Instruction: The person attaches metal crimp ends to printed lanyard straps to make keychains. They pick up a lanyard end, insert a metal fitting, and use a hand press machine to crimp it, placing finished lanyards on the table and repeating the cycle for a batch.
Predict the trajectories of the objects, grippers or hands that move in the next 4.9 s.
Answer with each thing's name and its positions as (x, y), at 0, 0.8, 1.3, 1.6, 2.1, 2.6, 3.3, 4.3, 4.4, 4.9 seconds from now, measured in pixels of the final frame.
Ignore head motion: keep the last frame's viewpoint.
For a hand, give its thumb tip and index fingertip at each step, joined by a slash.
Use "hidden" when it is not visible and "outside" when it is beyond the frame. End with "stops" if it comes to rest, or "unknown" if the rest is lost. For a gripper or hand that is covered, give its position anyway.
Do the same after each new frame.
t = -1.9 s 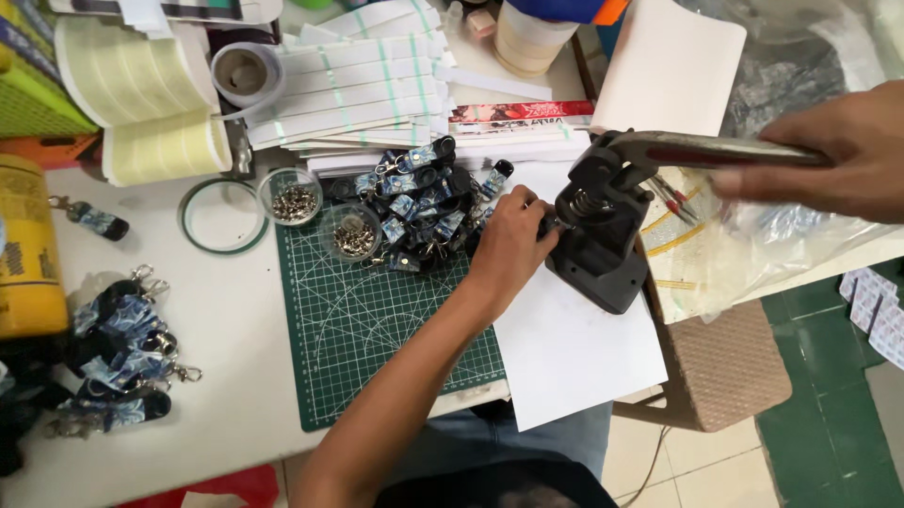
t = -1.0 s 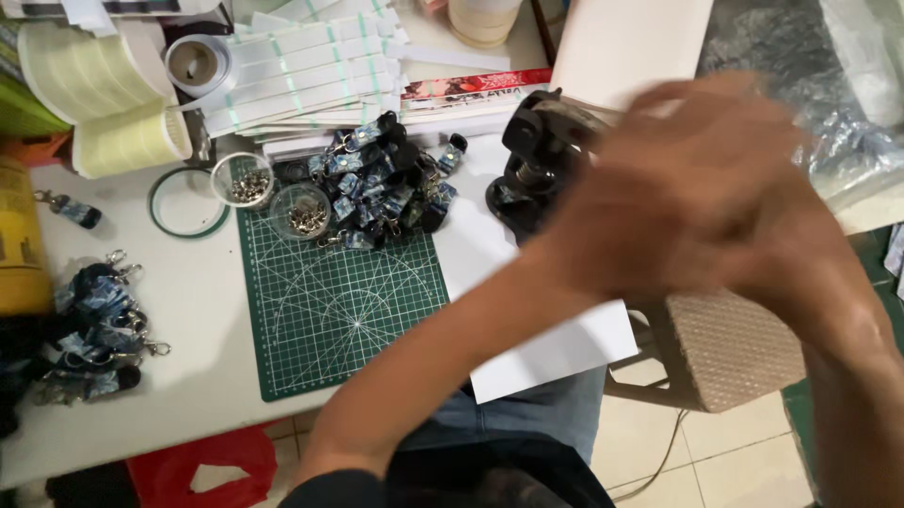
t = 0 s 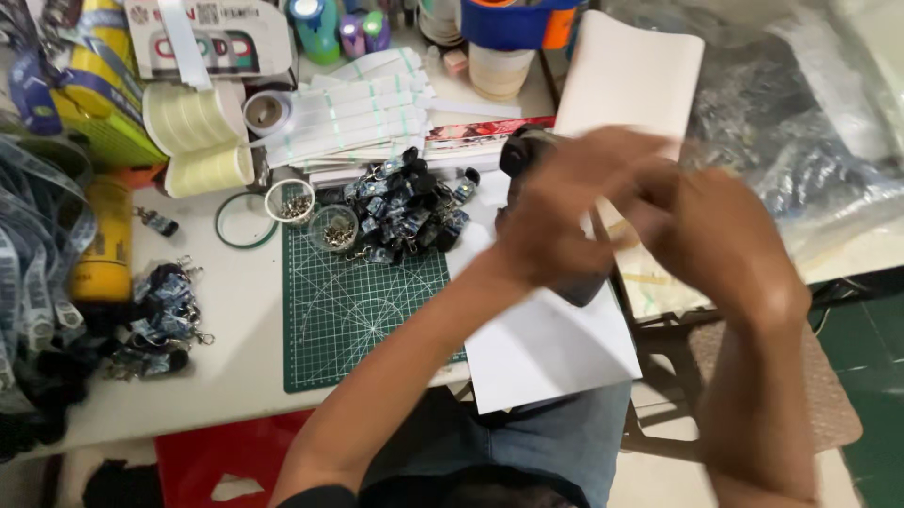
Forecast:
hand press metal lever: (621, 176) (622, 112) (622, 109) (628, 105) stops
short blue lanyard keychain with clasp: (513, 214) (511, 204) (380, 179) hidden hidden hidden hidden hidden hidden hidden
short blue lanyard keychain with clasp: (158, 223) (158, 223) (158, 223) (158, 223) (158, 223) (182, 217) (281, 245) (402, 261) (404, 262) (412, 267)
left hand: (620, 202)/(637, 169) (516, 209)/(507, 202) (397, 174)/(387, 154) (299, 190)/(284, 165) (138, 269)/(129, 257) (189, 222)/(175, 221) (261, 252)/(275, 239) (405, 271)/(402, 255) (409, 272)/(406, 256) (414, 275)/(414, 259)
right hand: (619, 191)/(636, 193) (604, 82)/(620, 40) (604, 78)/(629, 35) (605, 59)/(628, 13) (381, 200)/(378, 185) (366, 222)/(362, 221) (389, 222)/(388, 217) (428, 268)/(423, 259) (429, 269)/(425, 262) (427, 268)/(427, 252)

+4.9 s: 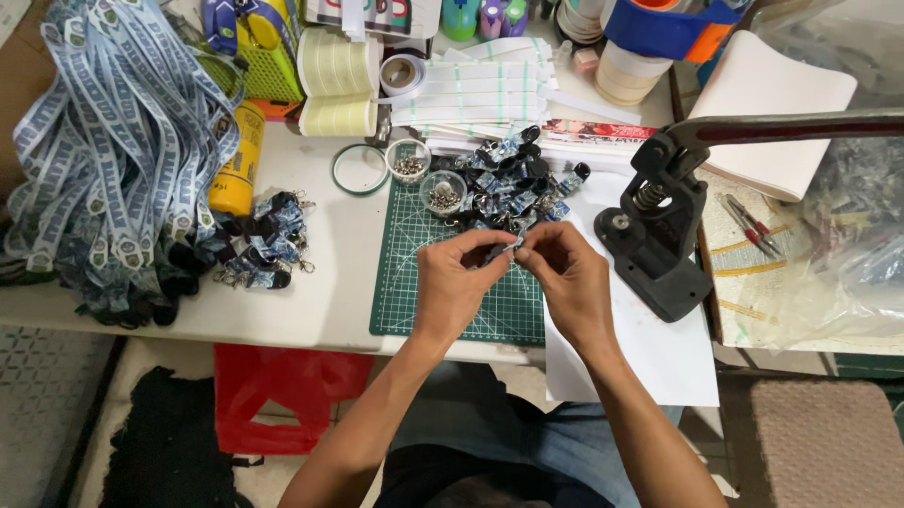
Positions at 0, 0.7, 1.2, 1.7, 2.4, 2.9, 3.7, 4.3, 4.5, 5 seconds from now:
short blue lanyard keychain with clasp: (508, 247) (512, 281) (481, 247) (393, 239) (414, 253) (424, 254) (534, 253) (555, 254) (556, 257) (568, 256)
left hand: (509, 254)/(512, 240) (510, 284)/(510, 269) (475, 257)/(474, 244) (402, 243)/(424, 245) (409, 258)/(417, 260) (416, 257)/(426, 261) (527, 261)/(528, 257) (551, 271)/(550, 259) (551, 274)/(551, 262) (553, 262)/(559, 263)
right hand: (521, 252)/(523, 237) (521, 283)/(526, 274) (496, 256)/(499, 245) (412, 243)/(400, 232) (419, 165)/(422, 165) (419, 158)/(416, 157) (559, 269)/(554, 261) (563, 277)/(562, 259) (560, 278)/(558, 264) (569, 276)/(565, 266)

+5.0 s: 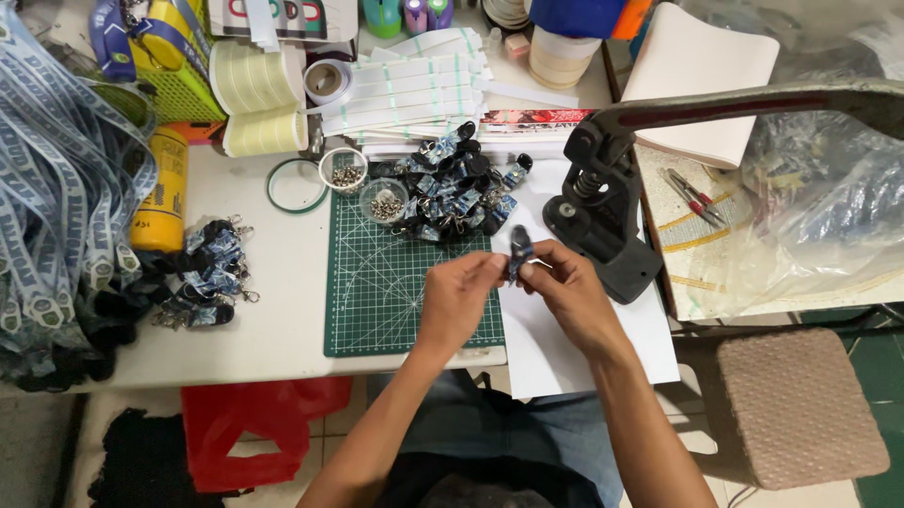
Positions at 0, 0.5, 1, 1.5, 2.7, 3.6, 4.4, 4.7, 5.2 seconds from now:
hand press metal lever: (742, 103) (742, 103) (742, 103) (742, 103) (752, 174) (680, 201) (697, 112) (701, 106) (705, 103)
short blue lanyard keychain with clasp: (518, 253) (518, 208) (562, 200) (568, 207) (567, 224) (559, 204) (559, 204) (552, 201) (486, 148)
left hand: (502, 262)/(510, 261) (512, 221)/(515, 219) (562, 188)/(561, 186) (565, 202)/(564, 196) (570, 229)/(570, 212) (839, 339)/(812, 266) (552, 208)/(546, 171) (556, 218)/(557, 197) (485, 170)/(482, 143)
right hand: (522, 272)/(518, 262) (586, 252)/(583, 234) (601, 177)/(598, 170) (599, 185)/(600, 183) (741, 201)/(762, 213) (733, 261)/(715, 257) (677, 94)/(695, 92) (691, 74)/(706, 77) (688, 78)/(712, 66)

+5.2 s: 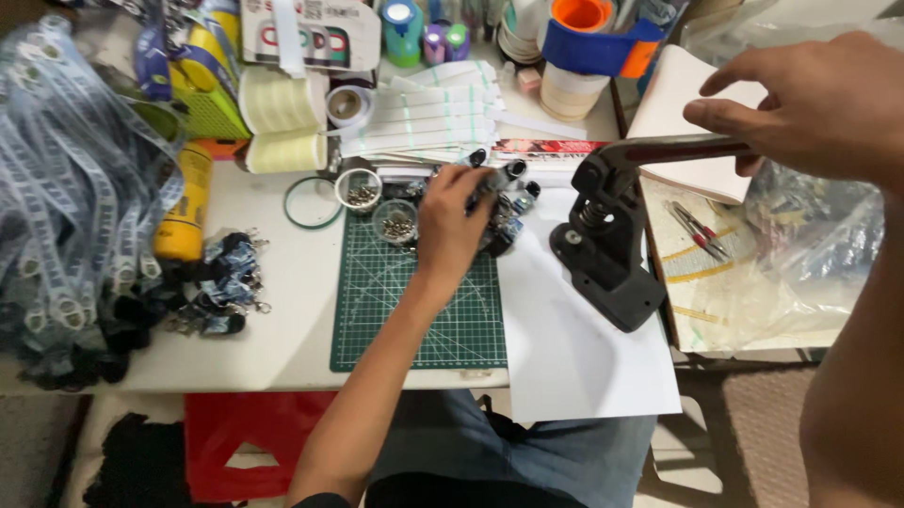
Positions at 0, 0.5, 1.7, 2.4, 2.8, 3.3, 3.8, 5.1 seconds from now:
hand press metal lever: (713, 145) (741, 134) stops
short blue lanyard keychain with clasp: hidden hidden hidden (416, 233) (478, 229) (475, 234) (487, 264) (393, 258)
left hand: (496, 199)/(493, 173) (322, 201)/(314, 181) (222, 246)/(229, 241) (394, 230)/(408, 232) (468, 255)/(474, 238) (468, 257)/(473, 242) (476, 277)/(478, 262) (401, 274)/(397, 259)
right hand: (696, 121)/(720, 109) (655, 91)/(673, 46) (404, 214)/(405, 209) (468, 251)/(464, 245) (488, 253)/(485, 247) (485, 253)/(483, 246) (491, 276)/(485, 265) (403, 268)/(396, 253)

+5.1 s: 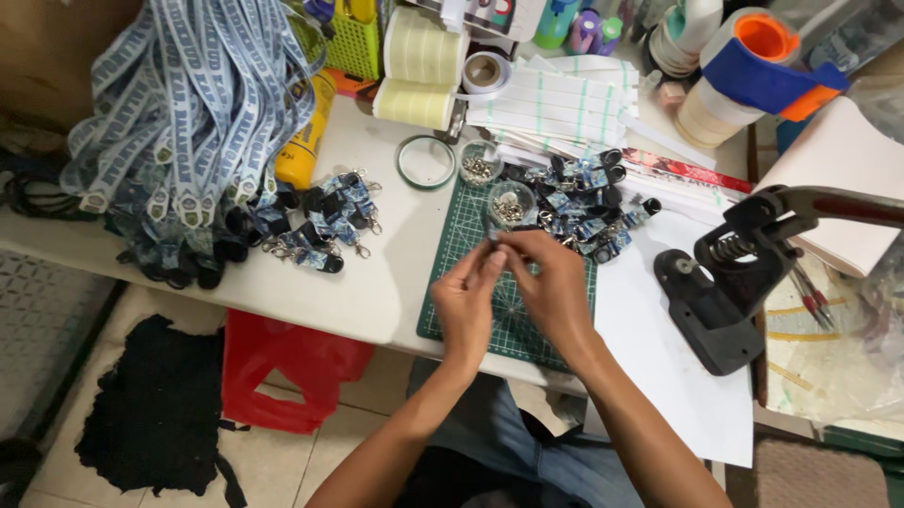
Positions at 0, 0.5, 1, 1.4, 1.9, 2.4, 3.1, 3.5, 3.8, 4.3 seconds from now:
short blue lanyard keychain with clasp: (494, 240) (448, 244) (450, 230) (525, 242) (592, 265) (609, 271) (606, 279) (646, 223) (660, 241) (663, 253)
left hand: (496, 258)/(492, 241) (442, 260)/(446, 249) (444, 248)/(447, 237) (512, 259)/(515, 246) (578, 278)/(581, 266) (593, 290)/(592, 276) (594, 298)/(593, 285) (629, 235)/(628, 227) (664, 230)/(662, 230) (659, 253)/(656, 248)
right hand: (506, 254)/(502, 237) (479, 163)/(474, 161) (490, 161)/(489, 158) (560, 276)/(556, 267) (612, 291)/(605, 282) (607, 296)/(603, 285) (605, 292)/(604, 293) (826, 289)/(828, 278) (718, 241)/(715, 233) (692, 249)/(689, 249)

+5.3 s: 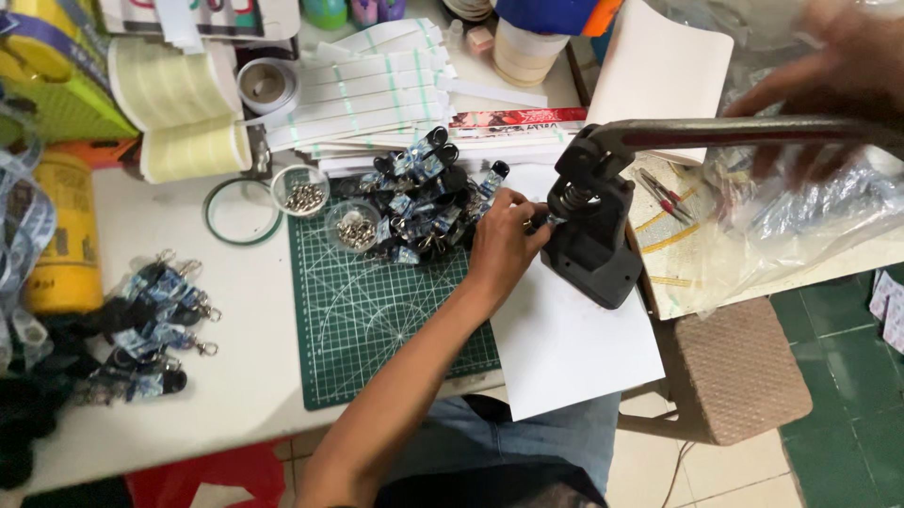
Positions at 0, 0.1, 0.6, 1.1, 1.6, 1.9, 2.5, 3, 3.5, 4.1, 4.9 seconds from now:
hand press metal lever: (756, 131) (733, 133) (716, 189) (682, 159) (690, 177) (750, 139) (744, 138) (702, 129) (613, 165) stops
short blue lanyard keychain with clasp: (544, 216) (541, 221) (541, 226) (545, 217) (545, 217) (545, 217) (532, 205) (445, 148) hidden hidden hidden
short blue lanyard keychain with clasp: hidden hidden hidden hidden hidden hidden hidden hidden hidden (140, 280) (255, 241)
left hand: (550, 226)/(545, 209) (550, 229)/(545, 211) (552, 228)/(542, 204) (829, 339)/(815, 238) (752, 260)/(773, 201) (541, 220)/(527, 186) (525, 210)/(523, 192) (430, 159)/(419, 139) (202, 207)/(189, 187) (150, 269)/(137, 270) (238, 247)/(244, 235)
right hand: (762, 68)/(736, 115) (739, 137)/(755, 154) (708, 211)/(716, 219) (681, 246)/(684, 239) (674, 227)/(685, 227) (681, 140)/(699, 113) (689, 134)/(692, 119) (670, 141)/(693, 102) (626, 97)/(633, 24) (372, 222)/(363, 216) (379, 194)/(380, 192)

